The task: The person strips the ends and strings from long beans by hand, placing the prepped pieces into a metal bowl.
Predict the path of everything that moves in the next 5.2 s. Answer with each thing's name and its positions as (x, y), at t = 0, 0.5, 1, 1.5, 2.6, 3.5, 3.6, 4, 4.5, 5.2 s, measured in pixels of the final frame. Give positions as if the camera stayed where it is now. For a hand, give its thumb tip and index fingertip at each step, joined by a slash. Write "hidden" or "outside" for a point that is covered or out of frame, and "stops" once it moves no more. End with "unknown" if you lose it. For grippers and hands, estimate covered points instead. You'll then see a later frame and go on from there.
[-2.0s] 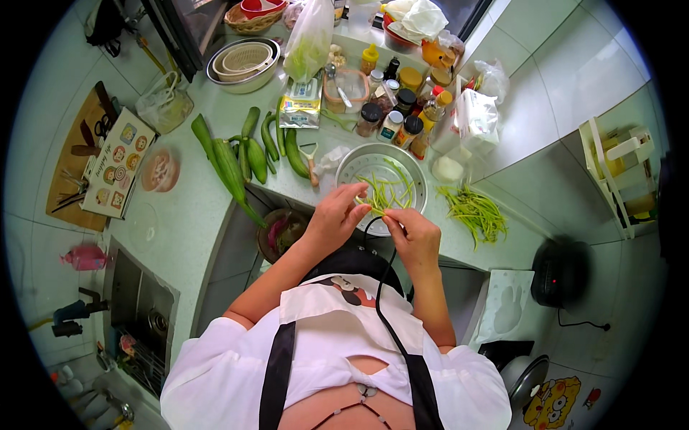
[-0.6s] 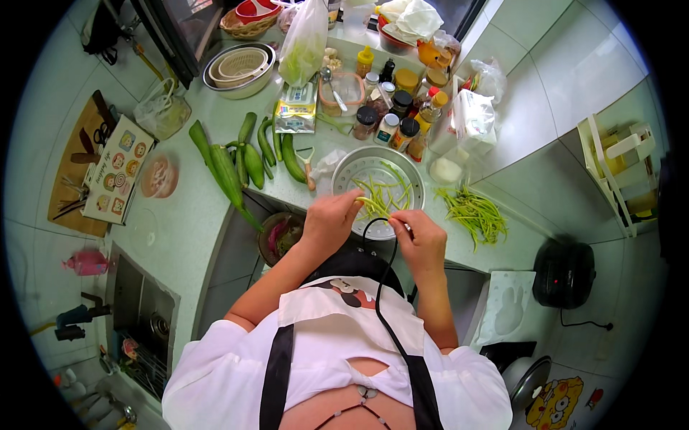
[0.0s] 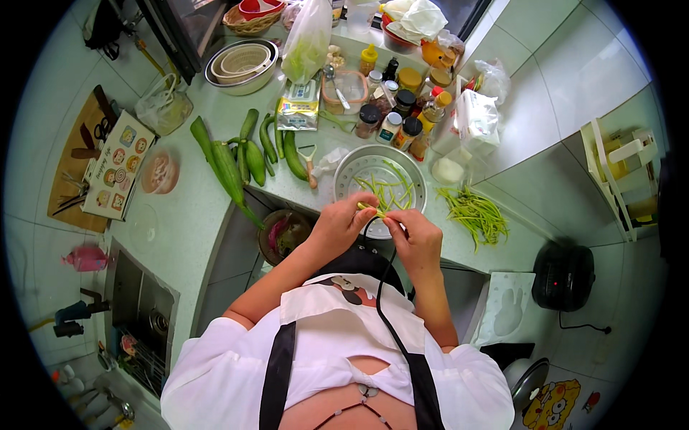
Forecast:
long green bean: (372, 209) (375, 210) (382, 211) (385, 213) (412, 207) (379, 207) (380, 207) (381, 208) (385, 210) (414, 193)
left hand: (372, 209)/(372, 199) (376, 207)/(377, 198) (377, 211)/(370, 207) (373, 215)/(371, 210) (333, 216)/(334, 198) (371, 201)/(378, 193) (373, 202)/(380, 192) (380, 204)/(383, 194) (378, 205)/(370, 206) (335, 231)/(325, 230)
right hand: (388, 220)/(392, 217) (390, 222)/(395, 219) (391, 223)/(394, 218) (395, 221)/(399, 216) (411, 210)/(412, 205) (388, 224)/(386, 225) (388, 222)/(387, 224) (390, 221)/(391, 223) (392, 217)/(392, 220) (418, 205)/(418, 207)

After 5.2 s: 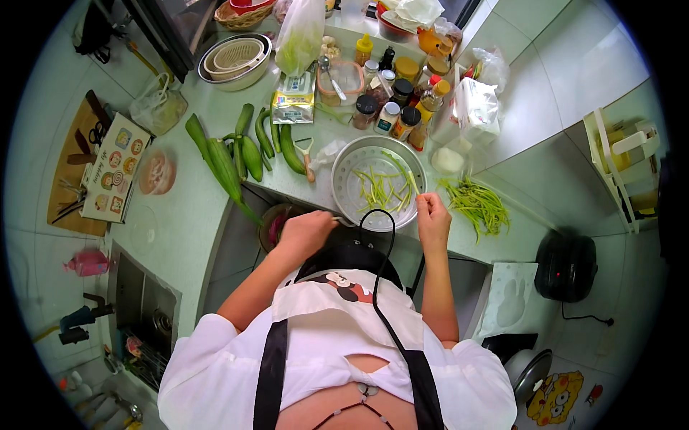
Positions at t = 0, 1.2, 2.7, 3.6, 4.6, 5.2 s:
long green bean: hidden hidden (402, 164) (379, 191) (383, 203) (404, 203)
left hand: (334, 225)/(324, 225) (301, 214)/(294, 217) (368, 204)/(369, 202) (362, 188)/(354, 160) (369, 188)/(363, 199) (367, 212)/(365, 210)
right hand: (419, 197)/(418, 198) (476, 201)/(479, 198) (389, 205)/(386, 177) (405, 217)/(405, 207) (403, 220)/(404, 211) (410, 206)/(410, 204)

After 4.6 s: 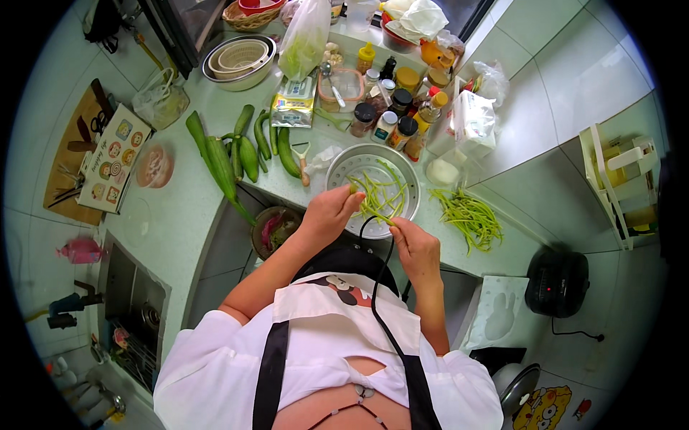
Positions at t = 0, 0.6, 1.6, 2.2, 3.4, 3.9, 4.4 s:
long green bean: (374, 210) (394, 212) (427, 202) (416, 209) (385, 219) (382, 218) (376, 220)
left hand: (360, 194)/(354, 205) (357, 219)/(355, 216) (346, 218)/(345, 208) (381, 225)/(381, 217) (370, 205)/(373, 194) (369, 206)/(363, 203) (369, 213)/(357, 209)
right hand: (392, 228)/(394, 219) (401, 214)/(401, 213) (405, 212)/(396, 202) (398, 216)/(392, 205) (389, 225)/(388, 221) (391, 225)/(393, 221) (380, 227)/(376, 230)

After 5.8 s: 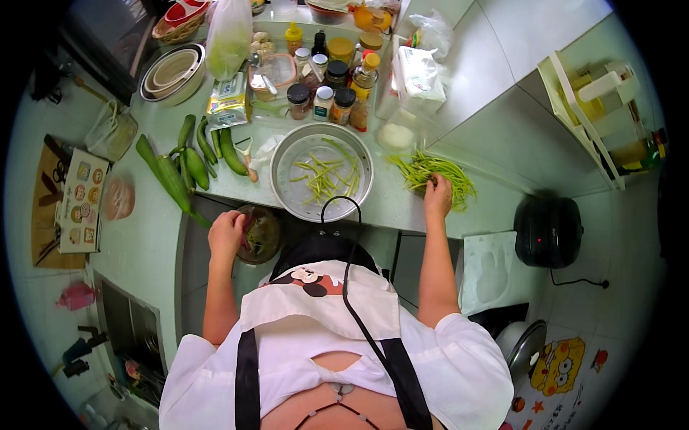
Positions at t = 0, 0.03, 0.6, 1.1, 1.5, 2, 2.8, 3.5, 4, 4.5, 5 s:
long green bean: hidden hidden (420, 161) (336, 189) (323, 199) (304, 191) (315, 191) (313, 194) (300, 193) (299, 198) (313, 198)
left hand: (241, 216)/(238, 217) (243, 217)/(241, 217) (255, 210)/(255, 207) (291, 193)/(291, 177) (306, 197)/(309, 187) (294, 184)/(298, 169) (306, 188)/(308, 177) (297, 193)/(293, 187) (294, 194)/(292, 180) (295, 197)/(297, 193) (302, 203)/(298, 196)
right hand: (429, 182)/(433, 176) (430, 180)/(434, 174) (426, 160)/(424, 155) (351, 200)/(352, 196) (330, 208)/(335, 200) (313, 210)/(313, 205) (324, 200)/(328, 194) (330, 199)/(333, 193) (316, 206)/(318, 200) (312, 211)/(315, 206) (325, 201)/(327, 194)

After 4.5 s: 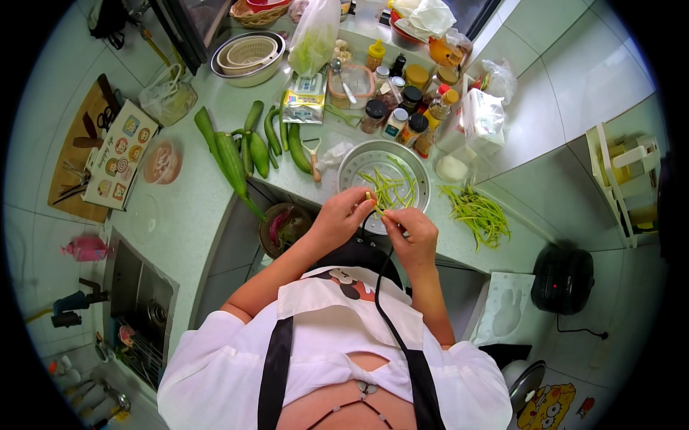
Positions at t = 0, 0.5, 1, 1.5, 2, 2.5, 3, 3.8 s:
long green bean: (375, 205) (386, 208) (429, 191) (414, 189) hidden hidden hidden hidden
left hand: (371, 204)/(372, 201) (374, 211)/(372, 203) (323, 215)/(323, 212) (280, 222)/(277, 217) (311, 210)/(308, 204) (313, 220)/(310, 214) (308, 223)/(306, 218) (302, 219)/(300, 213)
right hand: (385, 220)/(389, 215) (396, 214)/(399, 208) (424, 202)/(422, 199) (407, 190)/(403, 194) (415, 203)/(413, 208) (456, 208)/(457, 205) (453, 197)/(456, 197) (432, 203)/(438, 198)

